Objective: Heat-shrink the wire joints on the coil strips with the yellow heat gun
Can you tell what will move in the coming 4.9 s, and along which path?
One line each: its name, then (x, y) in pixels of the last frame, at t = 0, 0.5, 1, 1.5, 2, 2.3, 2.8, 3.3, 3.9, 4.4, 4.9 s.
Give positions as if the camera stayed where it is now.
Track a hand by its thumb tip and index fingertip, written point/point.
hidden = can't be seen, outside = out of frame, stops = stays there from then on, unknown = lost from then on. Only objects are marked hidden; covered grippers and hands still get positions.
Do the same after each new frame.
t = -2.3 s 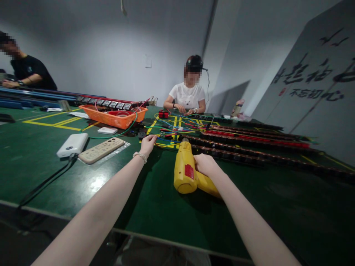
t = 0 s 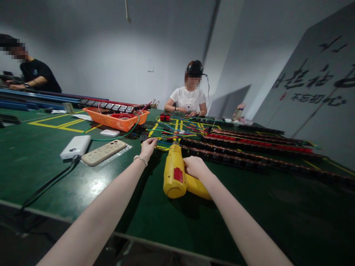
yellow heat gun: (177, 174) (182, 174) (181, 174) (179, 174) (177, 176) (166, 174) (155, 170) (162, 174) (179, 176) (178, 174) (165, 171)
right hand: (186, 166)/(184, 166) (191, 166)/(189, 166) (190, 167)/(189, 166) (190, 167)/(189, 166) (188, 168)/(186, 167) (177, 166)/(177, 164) (166, 163)/(166, 161) (174, 166)/(172, 165) (189, 167)/(187, 168) (187, 166)/(187, 166) (174, 164)/(174, 163)

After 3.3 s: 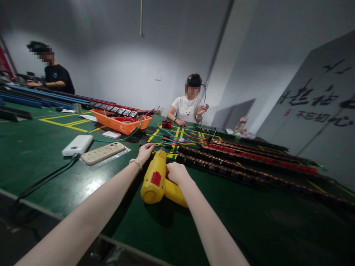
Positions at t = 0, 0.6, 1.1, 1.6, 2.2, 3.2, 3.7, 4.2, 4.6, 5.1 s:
yellow heat gun: (156, 180) (172, 183) (172, 182) (159, 178) (153, 177) (171, 181) (165, 178) (153, 176) (151, 176) (167, 178)
right hand: (168, 173)/(167, 172) (183, 176)/(181, 176) (182, 174)/(181, 174) (168, 170)/(169, 170) (164, 171)/(164, 170) (182, 175)/(182, 175) (175, 174)/(177, 172) (165, 170)/(165, 168) (164, 170)/(163, 169) (178, 174)/(178, 173)

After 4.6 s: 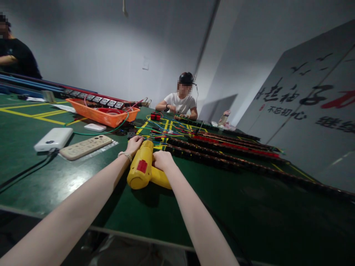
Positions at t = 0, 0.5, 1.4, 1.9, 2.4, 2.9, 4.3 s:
yellow heat gun: (142, 167) (158, 168) (156, 167) (145, 166) (140, 167) (153, 168) (162, 171)
right hand: (154, 161)/(154, 160) (169, 163)/(168, 162) (168, 162)/(167, 161) (156, 160)/(156, 160) (153, 160)/(152, 159) (164, 162)/(163, 162) (173, 163)/(172, 164)

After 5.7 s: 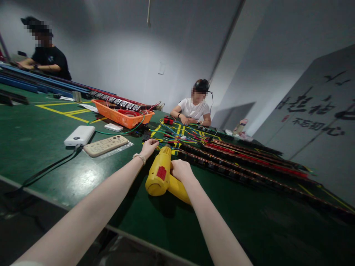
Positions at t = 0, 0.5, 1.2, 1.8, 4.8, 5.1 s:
yellow heat gun: (161, 174) (175, 180) (162, 174) (156, 173) (184, 217) (186, 216)
long black coil strip with wires: (262, 179) (262, 179) (262, 179) (262, 179) (279, 192) (276, 188)
left hand: (161, 143)/(159, 143) (160, 142)/(160, 143) (159, 142)/(160, 144) (159, 142)/(160, 144) (192, 170)/(189, 166) (194, 164)/(190, 161)
right hand: (173, 168)/(172, 168) (186, 173)/(184, 175) (173, 168)/(173, 168) (169, 167)/(168, 167) (200, 231)/(206, 232) (199, 233)/(204, 232)

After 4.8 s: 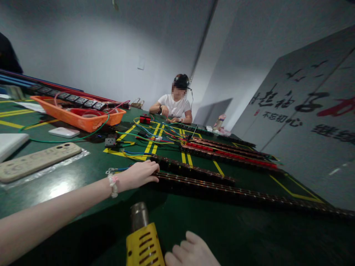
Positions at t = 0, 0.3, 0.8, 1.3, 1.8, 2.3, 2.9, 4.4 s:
yellow heat gun: (145, 248) (148, 247) (155, 251) outside outside (161, 228) (158, 215) (157, 212)
long black coil strip with wires: (252, 196) (250, 190) (234, 188) (231, 192) (229, 193) (225, 196) (234, 199) (240, 197)
left hand: (160, 180)/(157, 174) (164, 171)/(161, 167) (140, 158)/(140, 157) (126, 162)/(123, 165) (128, 167)/(126, 173) stops
right hand: outside/(172, 265) outside (167, 265)/(164, 263) (146, 258)/(146, 253) (144, 259)/(144, 254) (164, 205)/(162, 207) (164, 197)/(163, 199) (163, 197)/(160, 196)

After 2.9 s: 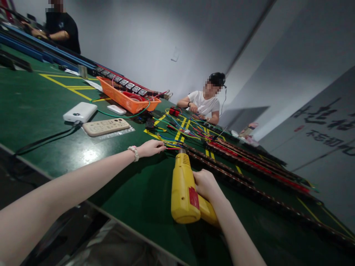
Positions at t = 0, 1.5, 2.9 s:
yellow heat gun: (186, 192) (184, 190) (171, 188)
long black coil strip with wires: (263, 198) (270, 198) (272, 201)
right hand: (192, 180)/(191, 182) (192, 180)/(188, 179) (182, 178)/(179, 176)

